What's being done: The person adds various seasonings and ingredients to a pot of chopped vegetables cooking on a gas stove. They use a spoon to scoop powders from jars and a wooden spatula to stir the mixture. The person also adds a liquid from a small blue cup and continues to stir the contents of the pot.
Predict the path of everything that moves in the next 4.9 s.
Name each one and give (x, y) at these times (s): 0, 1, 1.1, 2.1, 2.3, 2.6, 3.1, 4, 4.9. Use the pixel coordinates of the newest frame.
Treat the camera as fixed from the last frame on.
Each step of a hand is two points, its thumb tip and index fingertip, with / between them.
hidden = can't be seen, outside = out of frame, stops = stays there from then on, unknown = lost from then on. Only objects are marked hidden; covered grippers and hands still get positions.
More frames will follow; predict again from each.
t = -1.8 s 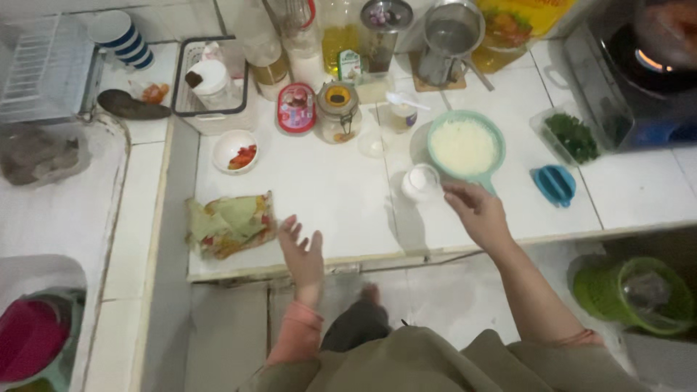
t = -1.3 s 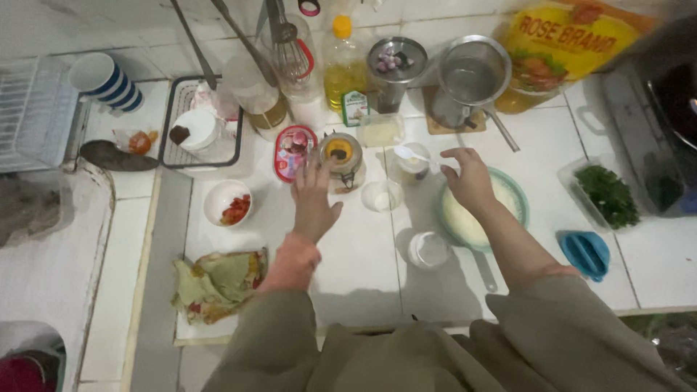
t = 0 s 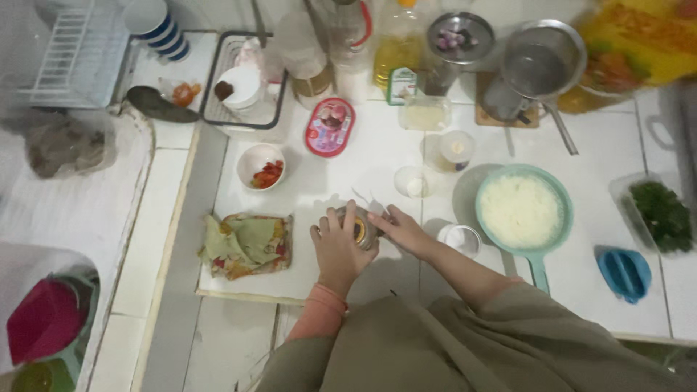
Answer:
glass clip-top jar: (357, 228) (477, 280) (522, 298) outside (683, 330) (666, 294) outside outside outside
small white plastic spoon: (367, 198) (563, 270) (574, 263) (659, 217) (647, 252) (682, 208) outside hidden outside
blue silicone pot grip: (624, 273) (624, 273) (624, 273) (624, 273) (634, 285) (651, 231) (645, 220) stops
left hand: (375, 247)/(350, 203) (472, 308)/(471, 226) (517, 330)/(525, 244) outside/(693, 323) (689, 352)/(679, 292) (665, 321)/(666, 260) outside outside/(681, 246) (661, 269)/(662, 256)
right hand: (371, 216)/(381, 224) (537, 287)/(531, 253) (593, 282)/(578, 263) (636, 247)/(654, 248) (629, 297)/(646, 260) (652, 239)/(681, 231) outside outside outside

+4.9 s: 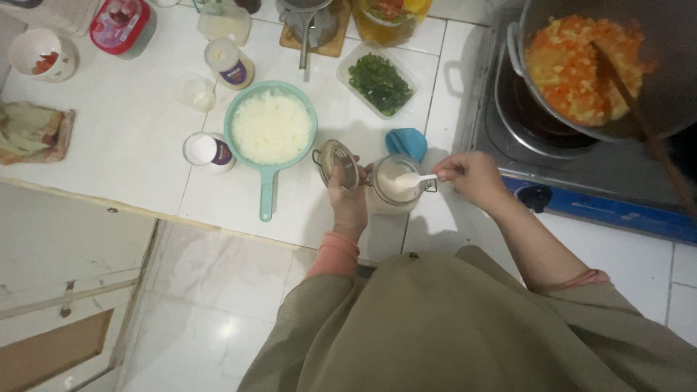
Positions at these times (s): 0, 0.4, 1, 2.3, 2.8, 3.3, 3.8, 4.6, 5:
glass clip-top jar: (392, 183) (403, 181) (411, 172) (420, 171) (416, 175) (413, 175) (421, 179) (413, 172) (415, 163)
small white plastic spoon: (414, 180) (435, 172) (600, 59) hidden (427, 173) (452, 159) (614, 67) hidden hidden
left hand: (335, 166)/(351, 157) (359, 165)/(359, 154) (363, 164)/(365, 152) (409, 166)/(391, 126) (396, 164)/(375, 130) (399, 167)/(370, 132) (416, 175)/(385, 134) (417, 172)/(384, 127) (427, 172)/(397, 123)
right hand: (439, 176)/(437, 172) (462, 169)/(459, 166) (647, 71)/(646, 71) (422, 183)/(422, 179) (450, 168)/(449, 164) (482, 158)/(479, 152) (655, 75)/(659, 69) (431, 166)/(431, 164) (418, 178)/(424, 173)

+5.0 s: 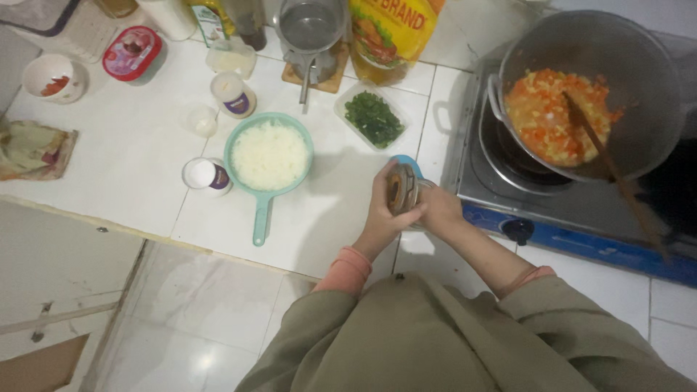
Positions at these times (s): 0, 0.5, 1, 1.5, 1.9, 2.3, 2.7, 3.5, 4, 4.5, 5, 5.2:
glass clip-top jar: (412, 198) (416, 204) (411, 206) (413, 209) (414, 206) (427, 204) (429, 208) (407, 210) (416, 202) (412, 209) (400, 215) (349, 200)
small white plastic spoon: hidden (425, 204) (437, 194) (601, 108) (564, 115) hidden hidden (428, 199) (552, 130) (578, 102) (568, 81) (503, 41)
left hand: (423, 207)/(395, 160) (414, 199)/(387, 160) (402, 197)/(378, 160) (400, 200)/(377, 164) (402, 197)/(378, 160) (431, 202)/(409, 156) (435, 206)/(413, 157) (400, 197)/(374, 161) (430, 221)/(409, 173) (414, 223)/(424, 186) (405, 232)/(404, 185) (369, 221)/(343, 164)
right hand: (414, 211)/(420, 207) (439, 203)/(435, 197) (464, 194)/(462, 189) (636, 125)/(641, 112) (601, 116)/(602, 112) (431, 208)/(434, 206) (431, 212)/(435, 213) (451, 198)/(449, 192) (593, 141)/(594, 134) (598, 115)/(595, 111) (594, 91)/(595, 86) (541, 64)/(539, 57)

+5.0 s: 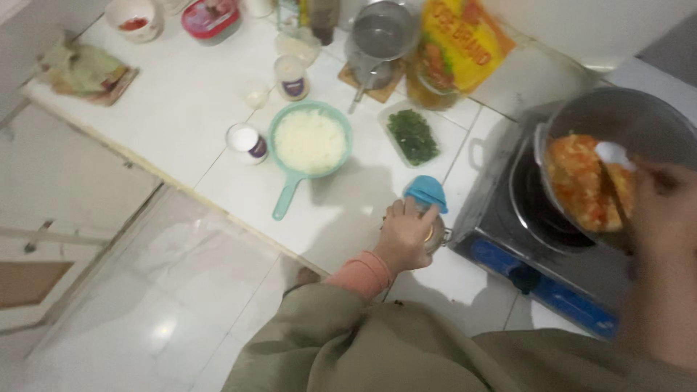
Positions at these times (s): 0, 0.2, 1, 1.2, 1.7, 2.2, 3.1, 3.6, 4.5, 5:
glass clip-top jar: (427, 232) (403, 202) (188, 71) (213, 62) (260, 68) (247, 59) (252, 65) (243, 55) stops
small white plastic spoon: (615, 156) (581, 104) (253, 139) (250, 143) (259, 149) stops
left hand: (426, 249)/(440, 205) (408, 226)/(403, 167) (178, 71)/(154, 23) (202, 63)/(188, 20) (232, 51)/(227, 8) (233, 57)/(227, 6) (235, 36)/(226, 3) (235, 33)/outside outside outside
right hand: (636, 171)/(637, 168) (602, 133)/(601, 126) (248, 131)/(249, 128) (240, 117)/(246, 110) (273, 69)/(275, 57) (247, 28)/(245, 25) (266, 65)/(267, 64) (286, 12)/outside outside outside

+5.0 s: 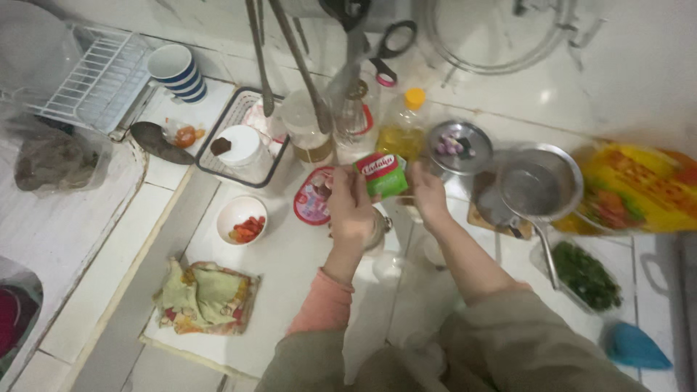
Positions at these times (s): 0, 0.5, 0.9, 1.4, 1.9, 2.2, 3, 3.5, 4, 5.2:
green and red Ladaku sachet: (382, 176) (605, 289) outside outside outside outside outside outside outside hidden
left hand: (363, 177)/(362, 169) (656, 336)/(672, 311) outside outside outside outside outside outside outside (384, 166)/(383, 164)
right hand: (414, 164)/(402, 177) (643, 333)/(632, 316) outside outside outside outside outside outside outside (641, 351)/(625, 347)

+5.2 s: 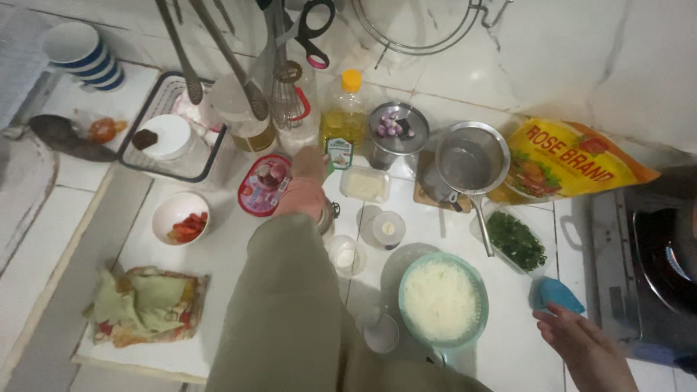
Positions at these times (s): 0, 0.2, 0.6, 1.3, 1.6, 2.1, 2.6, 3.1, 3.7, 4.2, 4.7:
white and dark green spice sachet: (339, 154) (339, 154) (343, 152) (493, 242) (696, 366) outside outside outside outside outside outside
left hand: (321, 147)/(319, 145) (332, 141)/(330, 138) (329, 141)/(331, 137) (471, 224)/(490, 219) outside outside outside outside outside outside outside
right hand: (561, 311)/(548, 308) (544, 295)/(535, 293) (534, 299)/(523, 300) (544, 286)/(510, 285) (673, 369)/(647, 350) outside outside outside outside outside outside

